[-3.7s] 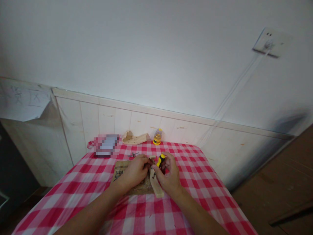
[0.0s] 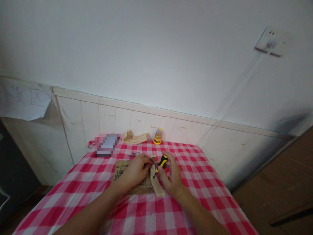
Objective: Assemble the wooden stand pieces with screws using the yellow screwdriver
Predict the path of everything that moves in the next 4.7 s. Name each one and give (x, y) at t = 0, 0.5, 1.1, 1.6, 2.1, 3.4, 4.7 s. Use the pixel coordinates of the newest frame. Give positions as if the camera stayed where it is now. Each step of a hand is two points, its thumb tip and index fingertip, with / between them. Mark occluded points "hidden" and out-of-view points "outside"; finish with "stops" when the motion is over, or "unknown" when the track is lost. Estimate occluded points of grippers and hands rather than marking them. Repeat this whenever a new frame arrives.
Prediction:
yellow and black screwdriver: (162, 163) (159, 164) (160, 163) (164, 158) (161, 156) (159, 156) (162, 163)
right hand: (160, 166)/(162, 153) (159, 168)/(157, 154) (157, 168)/(158, 154) (160, 161)/(165, 147) (159, 160)/(163, 146) (156, 160)/(159, 148) (161, 167)/(161, 154)

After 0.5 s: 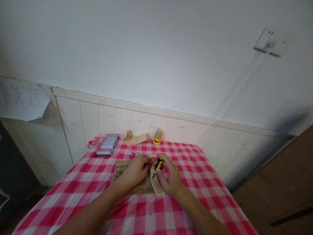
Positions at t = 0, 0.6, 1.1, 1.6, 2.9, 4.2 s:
yellow and black screwdriver: (158, 164) (160, 163) (164, 158) (161, 156) (159, 156) (162, 163)
right hand: (158, 168)/(157, 154) (157, 168)/(158, 154) (160, 161)/(165, 147) (159, 160)/(162, 146) (156, 160)/(159, 148) (160, 167)/(161, 154)

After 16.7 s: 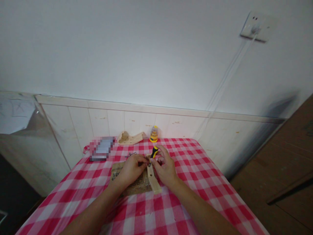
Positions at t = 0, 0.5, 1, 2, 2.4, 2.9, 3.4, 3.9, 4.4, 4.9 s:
yellow and black screwdriver: (154, 153) (154, 153) (154, 154) (153, 154) (153, 153) (154, 154) (156, 153) (158, 155) (156, 158) (155, 159)
left hand: (147, 163)/(151, 166) (146, 164)/(151, 166) (147, 163)/(151, 166) (146, 163)/(150, 166) (146, 164)/(150, 166) (145, 161)/(150, 163) (145, 160)/(150, 161) stops

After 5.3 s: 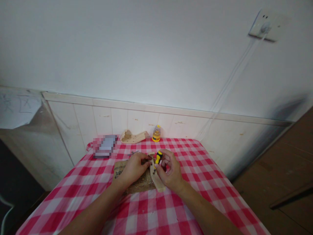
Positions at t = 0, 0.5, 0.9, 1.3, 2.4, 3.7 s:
yellow and black screwdriver: (158, 159) (160, 159) (163, 154) (165, 153) (173, 152) (175, 152)
plastic-wrapped wooden panel with curved leg: (137, 176) (137, 176) (137, 176) (137, 175) (142, 169) (137, 185)
left hand: (149, 161)/(152, 159) (150, 162)/(153, 160) (148, 160)/(153, 159) (148, 159)/(149, 156) (141, 150)/(140, 148) (144, 162)/(146, 158)
right hand: (157, 164)/(159, 151) (156, 163)/(161, 151) (160, 157)/(166, 146) (161, 156)/(166, 145) (167, 155)/(168, 143) (174, 145)/(170, 145)

